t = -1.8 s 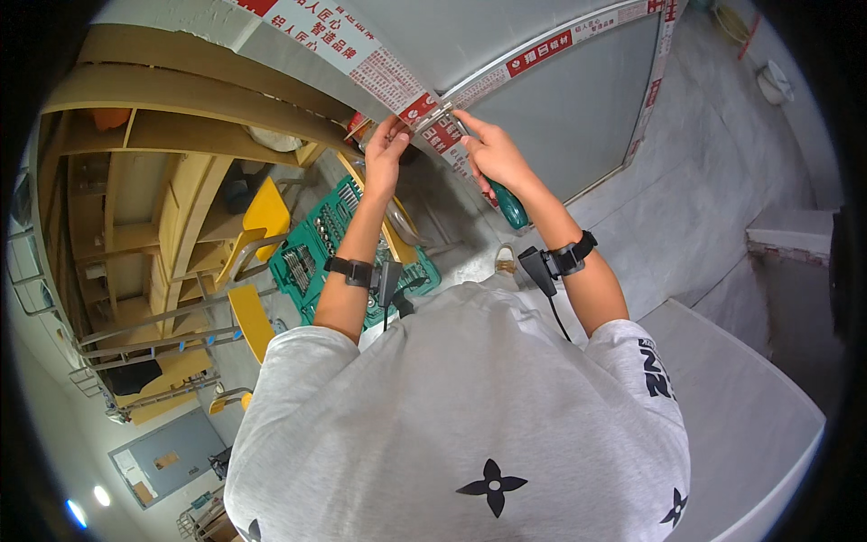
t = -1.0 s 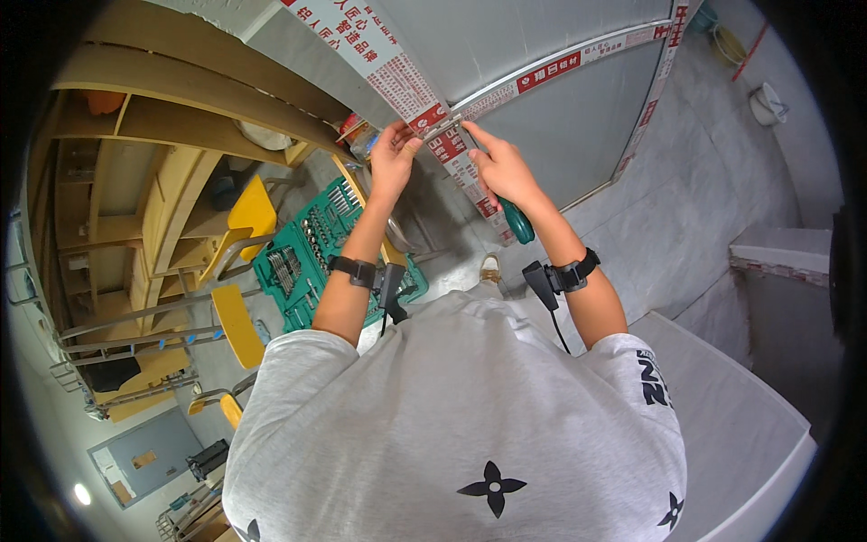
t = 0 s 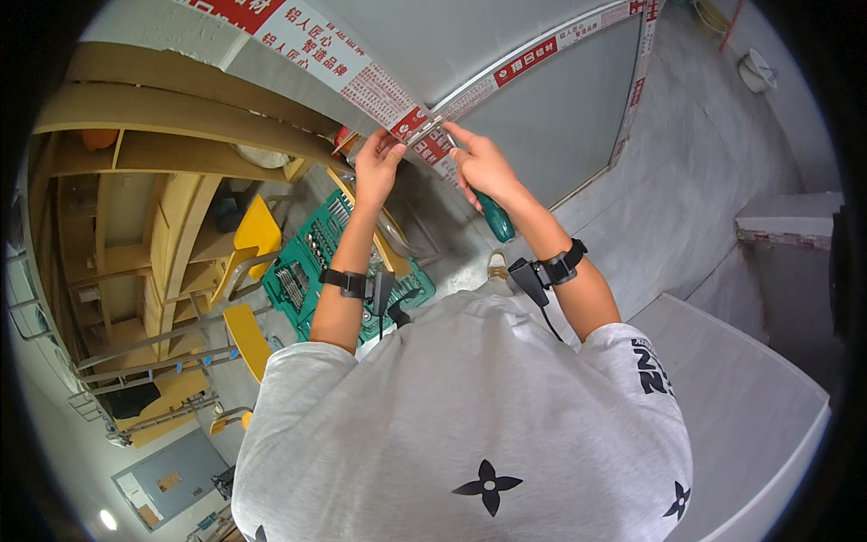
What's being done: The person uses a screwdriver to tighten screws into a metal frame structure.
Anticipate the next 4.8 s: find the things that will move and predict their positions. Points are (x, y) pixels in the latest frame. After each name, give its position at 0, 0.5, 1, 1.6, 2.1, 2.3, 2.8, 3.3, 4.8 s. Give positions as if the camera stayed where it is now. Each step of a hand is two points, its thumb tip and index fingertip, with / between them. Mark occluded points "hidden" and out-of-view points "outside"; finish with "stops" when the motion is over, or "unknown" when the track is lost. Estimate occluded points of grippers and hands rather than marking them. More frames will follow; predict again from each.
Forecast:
green-handled screwdriver: (481, 198) (483, 194) (483, 175) (481, 179) (485, 175) (489, 173) (485, 176) (490, 182) (484, 184)
left hand: (403, 143)/(394, 126) (404, 151)/(400, 142) (438, 143)/(457, 145) (424, 155)/(433, 158) (436, 128)/(450, 125) (438, 126)/(448, 122) (437, 133)/(438, 128) (444, 134)/(450, 132) (443, 131)/(450, 126)
right hand: (455, 153)/(448, 127) (456, 148)/(448, 123) (459, 141)/(444, 129) (458, 144)/(447, 129) (461, 141)/(458, 148) (464, 142)/(464, 151) (494, 195)/(499, 170) (505, 189)/(492, 186) (492, 201)/(489, 185)

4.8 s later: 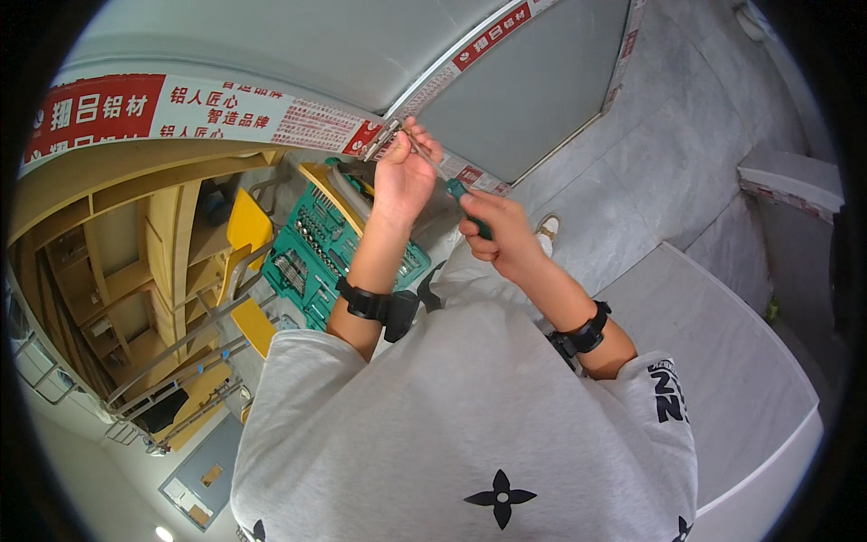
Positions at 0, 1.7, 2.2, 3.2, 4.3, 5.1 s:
green-handled screwdriver: (454, 187) (459, 178) (456, 183) (449, 189) (430, 195) (424, 198)
right hand: (463, 207)/(459, 185) (473, 199)/(465, 172) (463, 204)/(462, 172) (458, 205)/(449, 190) (422, 223)/(431, 202) (425, 216)/(438, 197)

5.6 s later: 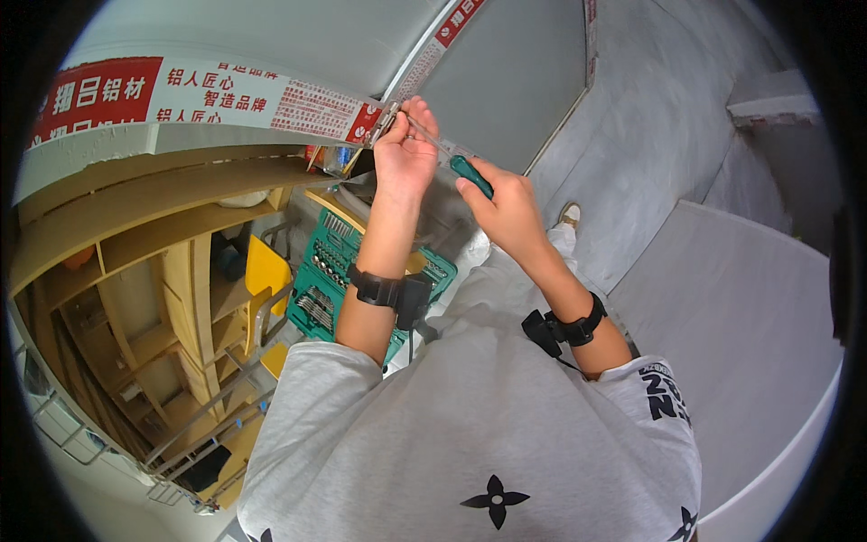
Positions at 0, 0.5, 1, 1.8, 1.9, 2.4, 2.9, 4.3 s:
green-handled screwdriver: (458, 164) (468, 158) (467, 159) (464, 160) (467, 158) (467, 160) (468, 160) (478, 166)
left hand: (396, 114)/(403, 104) (404, 114)/(407, 107) (405, 115)/(409, 106) (404, 115)/(410, 107) (405, 112)/(413, 105) (404, 115)/(409, 107) (410, 116)/(412, 110) (420, 114)/(431, 109)
right hand: (461, 183)/(466, 171) (485, 166)/(474, 166) (484, 175)/(479, 158) (478, 180)/(474, 152) (479, 174)/(474, 158) (477, 177)/(473, 153) (479, 173)/(471, 151) (500, 161)/(484, 160)

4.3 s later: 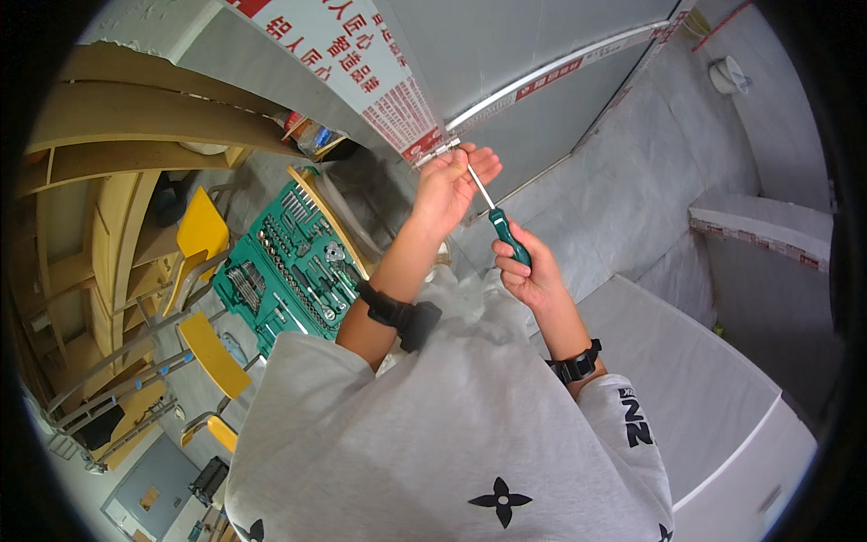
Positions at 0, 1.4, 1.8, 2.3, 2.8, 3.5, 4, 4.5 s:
green-handled screwdriver: (496, 215) (498, 215) (497, 215) (507, 220) (519, 216) (520, 216) (526, 214) (529, 212)
right hand: (519, 220)/(502, 212) (513, 223)/(501, 216) (499, 231)/(501, 211) (507, 237)/(516, 211) (520, 233)/(527, 206) (522, 232)/(530, 203) (529, 231)/(536, 202) (532, 229)/(536, 199)

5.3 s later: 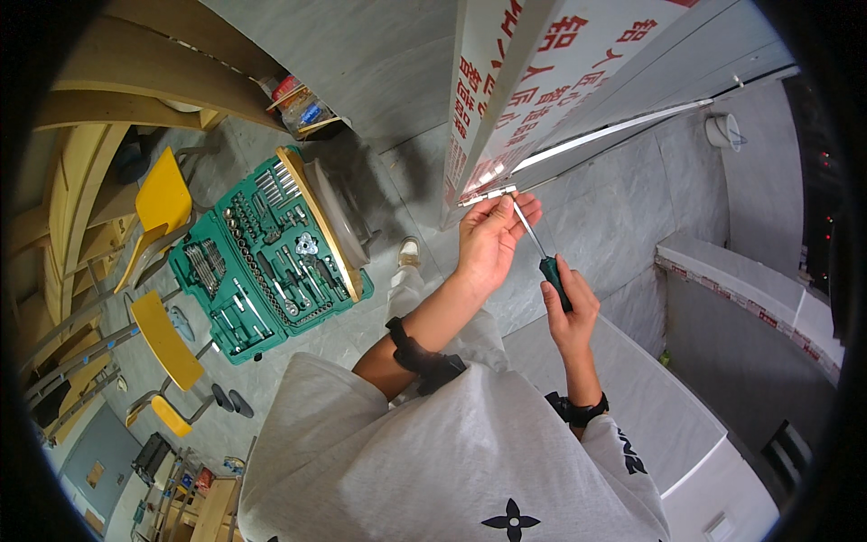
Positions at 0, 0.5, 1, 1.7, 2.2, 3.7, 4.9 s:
left hand: (504, 196)/(517, 194) (503, 195)/(515, 194) (508, 193)/(519, 198) (516, 199)/(526, 202) (521, 201)/(529, 205) (509, 189)/(526, 202) (513, 189)/(527, 200)
right hand: (546, 281)/(560, 255) (537, 290)/(552, 264) (537, 299)/(550, 272) (532, 292)/(552, 267) (552, 289)/(566, 261) (548, 280)/(539, 265) (540, 284)/(555, 257)

